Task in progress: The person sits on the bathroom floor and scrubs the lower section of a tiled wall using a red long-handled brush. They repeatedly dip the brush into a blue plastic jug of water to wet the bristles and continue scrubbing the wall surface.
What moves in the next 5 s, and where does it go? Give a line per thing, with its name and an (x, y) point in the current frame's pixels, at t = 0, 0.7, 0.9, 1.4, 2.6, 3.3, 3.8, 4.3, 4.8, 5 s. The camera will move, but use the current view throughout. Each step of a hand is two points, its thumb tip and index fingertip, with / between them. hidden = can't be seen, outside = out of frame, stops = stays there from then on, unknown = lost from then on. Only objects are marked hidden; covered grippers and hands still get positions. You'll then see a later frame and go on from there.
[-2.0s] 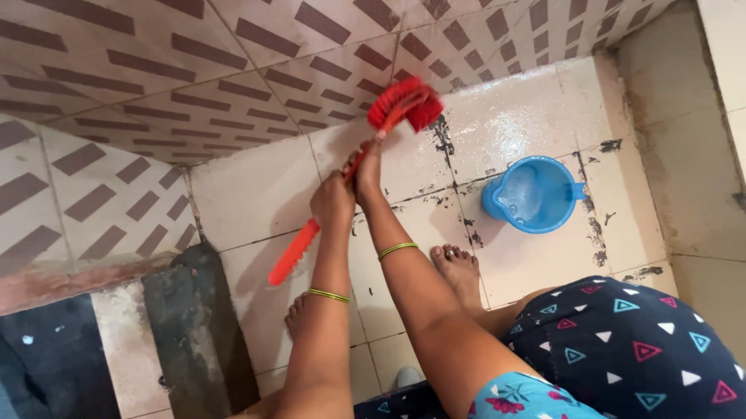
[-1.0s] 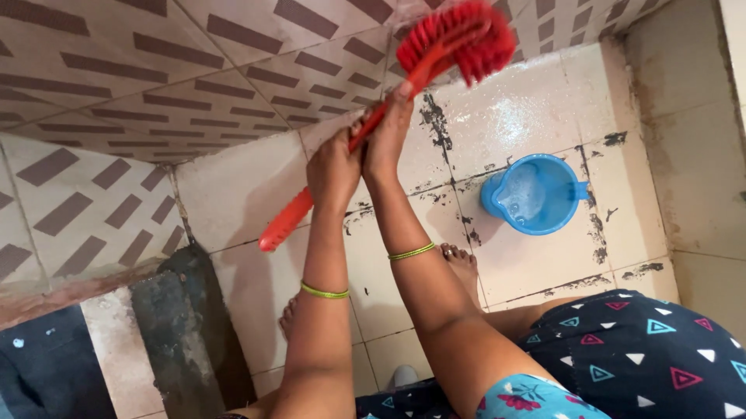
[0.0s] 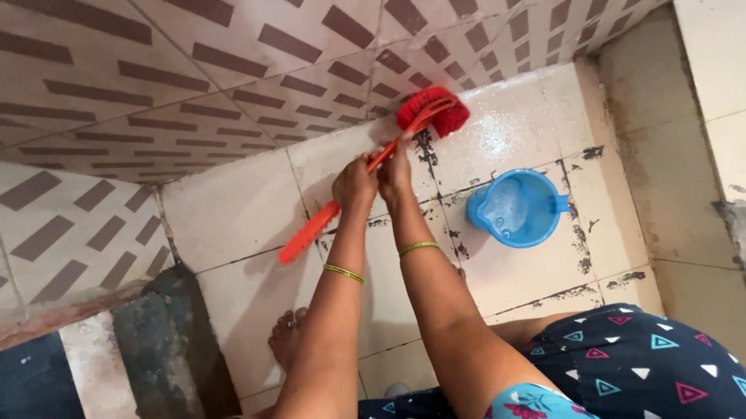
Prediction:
red long-handled scrub brush: (380, 158) (401, 149) (403, 138) (347, 171) (294, 193) (288, 200) (286, 163) (321, 164) (337, 175) (342, 135)
left hand: (371, 159)/(367, 165) (398, 154)/(388, 158) (399, 151)/(384, 153) (341, 177)/(331, 179) (289, 197)/(292, 207) (283, 205)/(282, 219) (278, 180)/(281, 183) (308, 183)/(305, 188) (334, 181)/(330, 190) (335, 156)/(329, 157)
right hand: (411, 130)/(383, 139) (429, 117)/(411, 129) (434, 105)/(417, 115) (370, 134)/(353, 150) (308, 157)/(299, 166) (305, 159)/(290, 178) (305, 133)/(294, 136) (352, 138)/(332, 150) (362, 138)/(344, 157) (374, 106)/(356, 112)

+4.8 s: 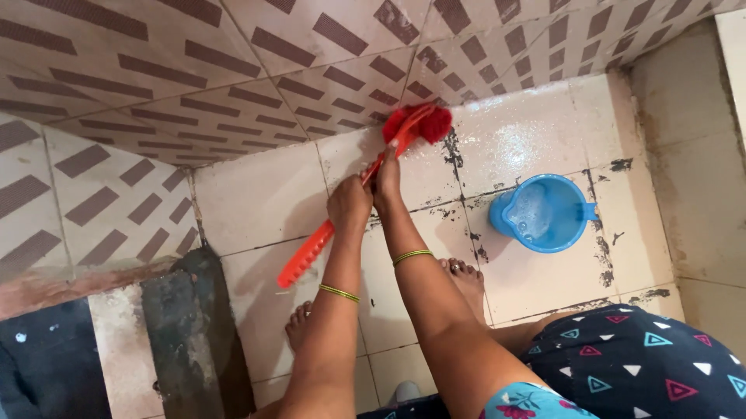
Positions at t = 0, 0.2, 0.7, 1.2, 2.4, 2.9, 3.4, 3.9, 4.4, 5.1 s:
red long-handled scrub brush: (371, 172) (382, 133) (375, 169) (351, 172) (358, 167) (346, 132) (325, 166) (314, 190) (323, 197) (373, 181)
left hand: (367, 179)/(362, 187) (374, 153)/(367, 154) (367, 171)/(361, 179) (354, 182)/(354, 200) (356, 190)/(359, 196) (344, 165)/(351, 165) (322, 175)/(322, 179) (310, 202)/(306, 210) (318, 206)/(319, 213) (371, 195)/(372, 206)
right hand: (398, 137)/(378, 155) (420, 105)/(399, 110) (409, 127)/(386, 133) (365, 141)/(356, 149) (343, 148)/(349, 164) (334, 125)/(336, 128) (350, 133)/(332, 138) (331, 150)/(316, 165) (341, 158)/(325, 173) (390, 149)/(374, 163)

